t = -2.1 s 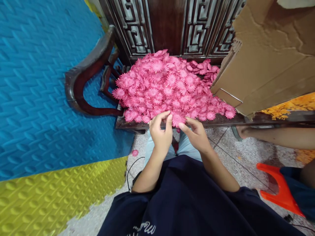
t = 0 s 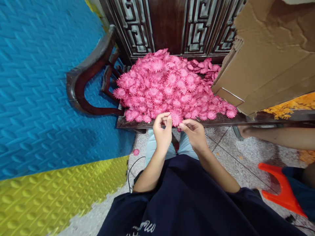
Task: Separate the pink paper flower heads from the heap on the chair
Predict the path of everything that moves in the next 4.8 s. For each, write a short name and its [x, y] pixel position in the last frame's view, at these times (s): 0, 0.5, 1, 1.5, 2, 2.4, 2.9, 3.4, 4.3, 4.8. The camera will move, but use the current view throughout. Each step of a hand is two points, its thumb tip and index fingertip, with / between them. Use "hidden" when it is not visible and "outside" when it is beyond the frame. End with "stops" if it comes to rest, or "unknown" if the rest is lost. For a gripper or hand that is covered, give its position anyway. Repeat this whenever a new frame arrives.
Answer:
pink paper flower stack: [176, 119] [179, 122] [181, 123] [181, 123] [181, 123] [180, 123] [180, 123] [180, 124] [179, 123] [177, 123]
left hand: [171, 116]/[170, 115] [175, 121]/[178, 120] [182, 125]/[180, 123] [182, 124]/[181, 126] [179, 122]/[179, 123] [178, 122]/[178, 121] [178, 122]/[177, 125] [181, 124]/[177, 127] [178, 121]/[178, 123] [172, 119]/[172, 123]

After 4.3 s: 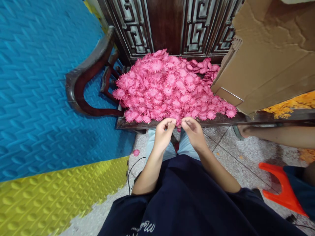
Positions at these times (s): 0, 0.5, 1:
left hand: [178, 121]/[178, 123] [171, 119]/[171, 123] [164, 118]/[164, 121]

